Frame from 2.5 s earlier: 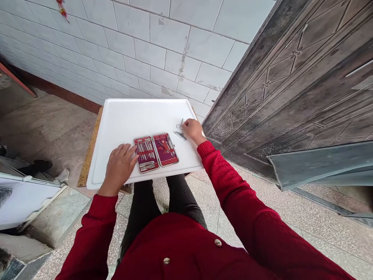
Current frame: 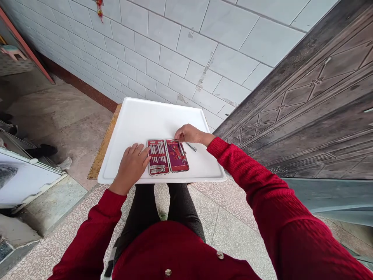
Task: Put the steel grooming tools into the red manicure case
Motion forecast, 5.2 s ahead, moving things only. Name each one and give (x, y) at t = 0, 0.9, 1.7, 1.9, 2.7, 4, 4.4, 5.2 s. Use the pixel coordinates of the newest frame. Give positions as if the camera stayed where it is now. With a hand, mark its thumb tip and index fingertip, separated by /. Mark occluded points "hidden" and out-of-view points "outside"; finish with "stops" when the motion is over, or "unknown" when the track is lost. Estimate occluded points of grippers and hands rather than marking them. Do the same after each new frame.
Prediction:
steel nail clipper: (192, 147) (192, 147) (192, 147) (192, 147) hidden (190, 143) (178, 155) (173, 157)
left hand: (149, 157)/(150, 149) (167, 150)/(169, 148) (168, 149)/(171, 146) (167, 149)/(170, 146) (167, 149)/(172, 146) (158, 155)/(163, 152) (150, 163)/(155, 160) (150, 164)/(155, 161)
right hand: (179, 142)/(176, 142) (178, 142)/(178, 141) (179, 141)/(177, 140) (180, 142)/(177, 141) (177, 141)/(177, 142) (190, 149)/(192, 147) (181, 162)/(183, 162) (174, 163)/(177, 161)

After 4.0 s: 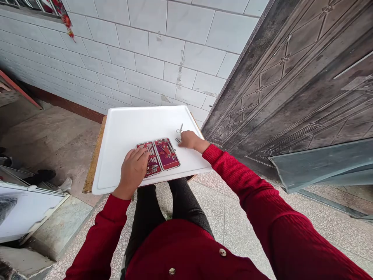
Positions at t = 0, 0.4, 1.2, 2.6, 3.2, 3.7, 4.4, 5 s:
steel nail clipper: (178, 141) (166, 154) (164, 157) stops
left hand: (146, 158)/(152, 154) (141, 167)/(146, 163) (141, 168)/(146, 164) (142, 169)/(147, 165) (155, 167)/(162, 162) (156, 165)/(164, 161) (155, 163)/(159, 159) (155, 163)/(160, 159)
right hand: (180, 146)/(182, 144) (171, 160)/(173, 160) (165, 162)/(169, 160) (163, 161)/(167, 158) (165, 161)/(168, 158) (165, 159)/(168, 157) (160, 156)/(162, 151) (163, 163)/(161, 153)

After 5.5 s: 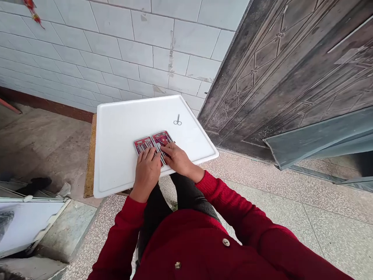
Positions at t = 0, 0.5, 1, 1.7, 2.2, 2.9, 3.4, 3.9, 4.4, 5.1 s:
small steel scissors: (178, 121) (178, 121) (178, 120) (174, 125) (178, 159) (174, 156) (172, 155) (169, 155) (169, 155) hidden
left hand: (157, 158)/(161, 153) (163, 160)/(166, 153) (163, 160)/(166, 153) (163, 161)/(166, 153) (163, 161)/(167, 153) (164, 161)/(167, 153) (164, 161)/(166, 153) (145, 171)/(145, 165) (144, 174)/(144, 167) (149, 175)/(146, 166)
right hand: (164, 157)/(157, 150) (180, 130)/(179, 129) (182, 124)/(182, 122) (176, 129)/(178, 126) (180, 161)/(181, 158) (175, 158)/(176, 155) (175, 158)/(171, 157) (175, 161)/(170, 160) (175, 162)/(171, 161) (157, 169)/(154, 164)

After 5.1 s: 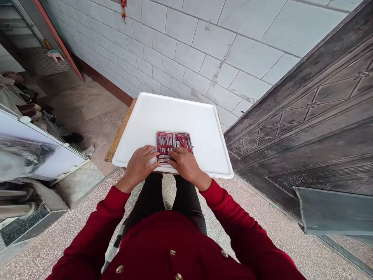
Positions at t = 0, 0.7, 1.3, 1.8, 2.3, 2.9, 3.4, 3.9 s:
wide steel nail clippers: (164, 159) (174, 152) (142, 139) stops
thin steel pick: hidden hidden hidden hidden hidden (157, 135) (160, 124) (149, 126)
right hand: (168, 161)/(167, 156) (179, 154)/(179, 155) (154, 138)/(154, 137) (165, 140)/(170, 139) (166, 142)/(168, 144) (156, 136)/(159, 138) (160, 123)/(160, 127) (148, 125)/(148, 121)

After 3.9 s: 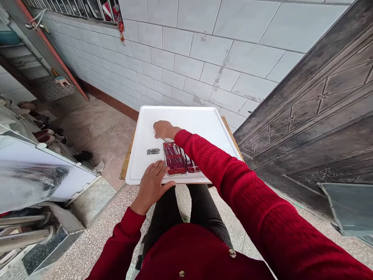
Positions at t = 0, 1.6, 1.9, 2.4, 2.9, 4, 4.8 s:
thin steel pick: hidden hidden (169, 150) (170, 147) (167, 138) (158, 142) (158, 142)

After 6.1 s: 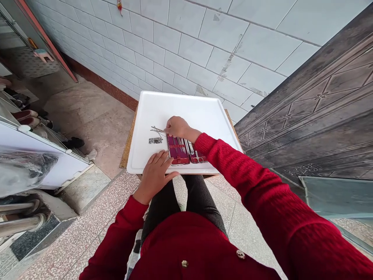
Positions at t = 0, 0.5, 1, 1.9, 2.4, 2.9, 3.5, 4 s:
thin steel pick: hidden (174, 139) (174, 139) (174, 140) (173, 137) (171, 129) (168, 128) (157, 126)
right hand: (167, 131)/(168, 135) (174, 142)/(175, 146) unknown

